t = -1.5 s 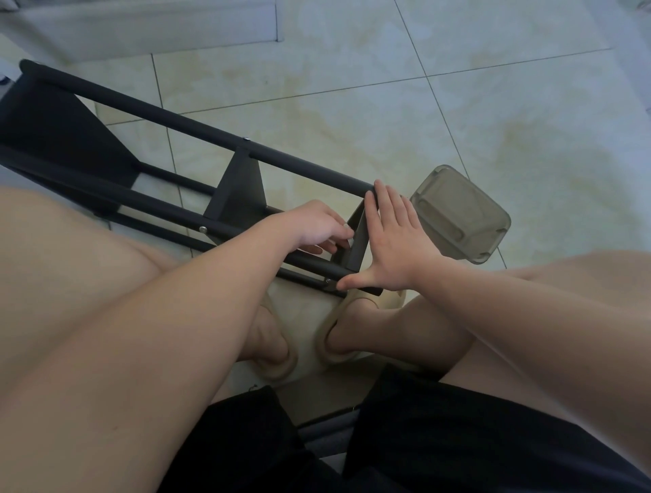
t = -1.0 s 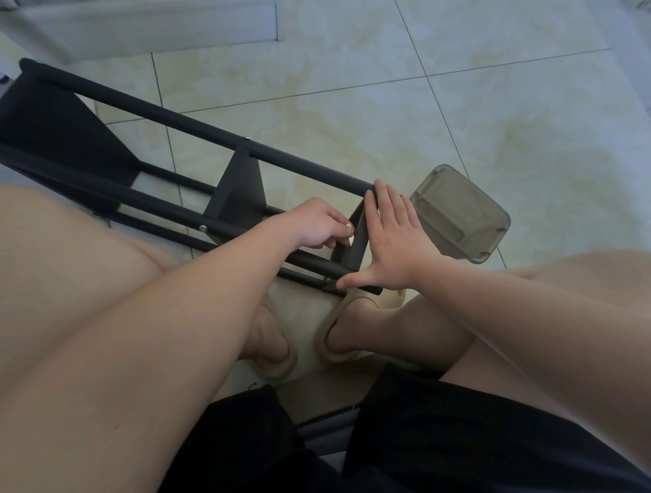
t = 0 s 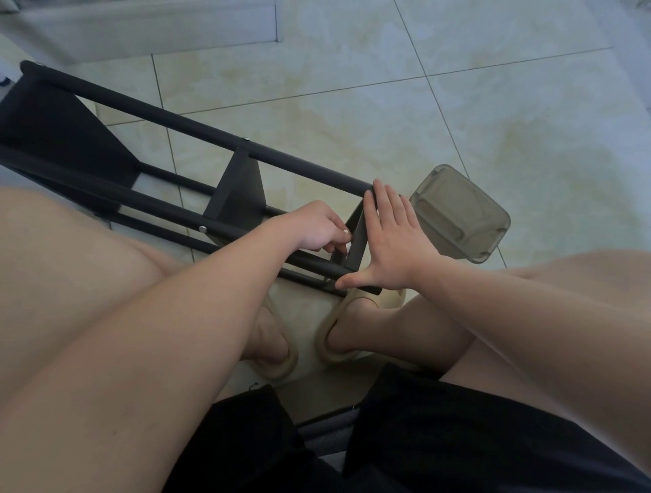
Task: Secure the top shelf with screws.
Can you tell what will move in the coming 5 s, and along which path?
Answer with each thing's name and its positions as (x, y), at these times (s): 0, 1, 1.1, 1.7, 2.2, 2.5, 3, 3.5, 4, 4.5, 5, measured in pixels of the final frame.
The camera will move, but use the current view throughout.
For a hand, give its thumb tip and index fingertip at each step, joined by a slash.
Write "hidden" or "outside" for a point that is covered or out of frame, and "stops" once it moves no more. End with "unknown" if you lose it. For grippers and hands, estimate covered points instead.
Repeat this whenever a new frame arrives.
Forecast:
small silver wrench: (348, 238) (343, 245) (342, 246) (340, 254) (334, 252) (346, 243) (350, 231) (348, 233) (349, 234) (346, 237) (344, 244)
left hand: (349, 234)/(348, 241) (340, 235)/(342, 246) (339, 236)/(341, 246) (332, 248)/(333, 256) (329, 248)/(334, 250) (345, 233)/(345, 244) (349, 226)/(351, 235) (349, 227)/(351, 236) (348, 228)/(348, 235) (344, 231)/(347, 242) (337, 233)/(343, 242)

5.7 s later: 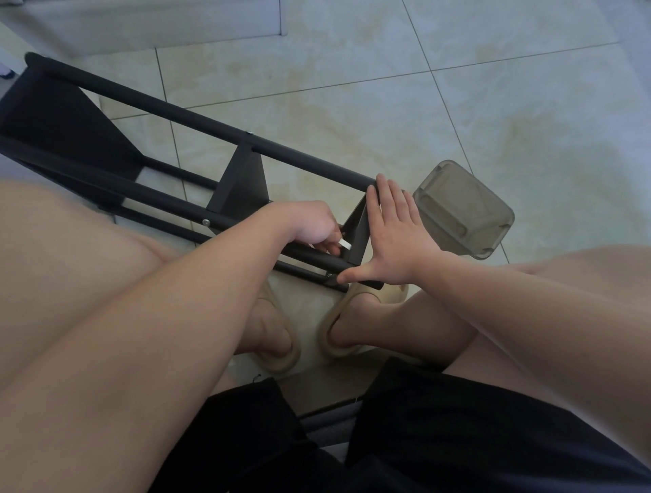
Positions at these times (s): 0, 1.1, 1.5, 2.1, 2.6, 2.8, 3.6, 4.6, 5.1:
small silver wrench: (344, 244) (345, 240) (346, 239) (348, 225) (348, 231) (348, 232) (346, 236) (341, 249) (340, 248)
left hand: (336, 235)/(339, 248) (343, 239)/(348, 242) (349, 226)/(347, 230) (350, 225)/(352, 232) (348, 226)/(349, 234) (348, 225)/(348, 233) (343, 224)/(345, 237) (331, 246)/(331, 253) (334, 243)/(339, 246)

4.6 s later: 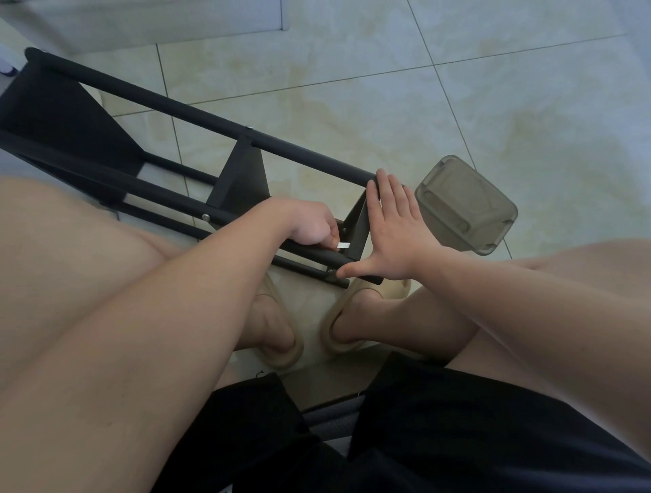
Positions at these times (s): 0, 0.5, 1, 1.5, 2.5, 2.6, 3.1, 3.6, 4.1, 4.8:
small silver wrench: (343, 245) (342, 244) (349, 221) (351, 224) (351, 227) (351, 227) (348, 231) (344, 237) (342, 244) (341, 229)
left hand: (333, 241)/(334, 248) (336, 239)/(341, 241) (349, 222)/(352, 223) (351, 219)/(354, 225) (351, 220)/(352, 227) (350, 220)/(351, 227) (346, 218)/(349, 232) (337, 227)/(340, 240) (333, 240)/(333, 248) (332, 222)/(336, 225)

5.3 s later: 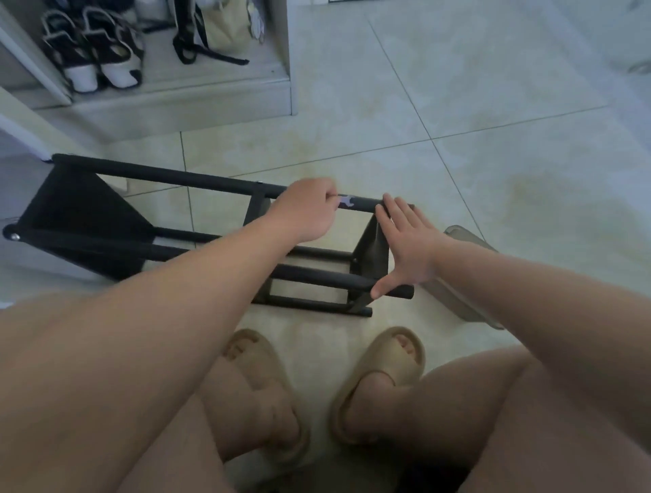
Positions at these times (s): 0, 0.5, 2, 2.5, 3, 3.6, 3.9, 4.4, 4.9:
black three-tier shelf rack: (219, 242) (245, 230) (238, 216) (240, 212) (242, 211) (242, 211) (242, 211) (249, 216) (249, 215)
small silver wrench: (344, 200) (319, 149) (297, 232) (305, 231) (333, 208) (329, 233) (339, 240) (344, 230) (346, 229)
left hand: (333, 194)/(331, 208) (302, 146)/(300, 155) (287, 230)/(282, 238) (298, 225)/(295, 233) (325, 206)/(321, 211) (326, 232)/(326, 230) (336, 240)/(334, 238) (347, 231)/(346, 231) (348, 230)/(349, 232)
right hand: (364, 295)/(379, 202) (363, 193)/(365, 142) (353, 254)/(353, 236) (362, 244)/(358, 222) (374, 244)/(369, 201) (348, 261)/(343, 205) (345, 261)/(343, 204) stops

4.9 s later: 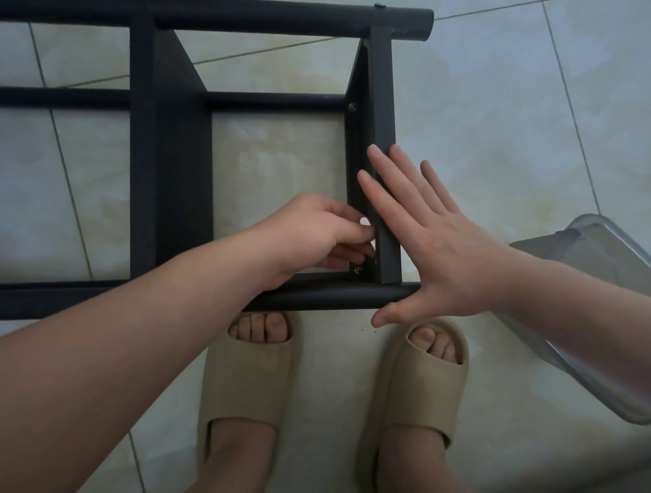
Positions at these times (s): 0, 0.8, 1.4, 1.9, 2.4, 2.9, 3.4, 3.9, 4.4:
small silver wrench: (367, 229) (366, 227) (366, 235) (367, 237) (365, 246) (365, 257) (366, 264) (367, 246) (364, 226)
left hand: (373, 230)/(374, 234) (371, 224)/(371, 229) (368, 227)/(368, 235) (369, 229)/(366, 235) (356, 237)/(361, 250) (350, 254)/(354, 265) (360, 266)/(361, 276) (374, 242)/(375, 250) (370, 220)/(372, 226)

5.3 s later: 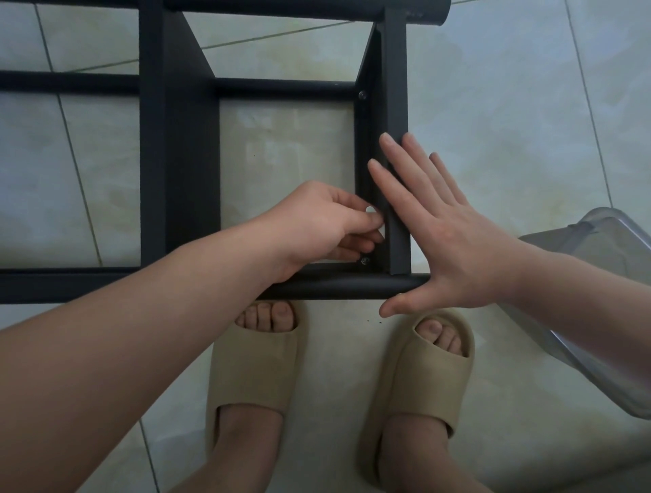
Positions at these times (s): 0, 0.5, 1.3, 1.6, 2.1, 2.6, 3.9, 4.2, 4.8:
small silver wrench: (375, 221) (373, 232) (371, 249) (372, 256) (374, 242) (372, 216) (373, 232) (372, 235) (372, 244)
left hand: (382, 218)/(380, 224) (373, 224)/(373, 236) (360, 248)/(364, 257) (367, 260)/(363, 270) (371, 233)/(377, 236) (381, 215)/(380, 215) (377, 226)/(373, 232) (371, 227)/(373, 237) (361, 241)/(363, 250)

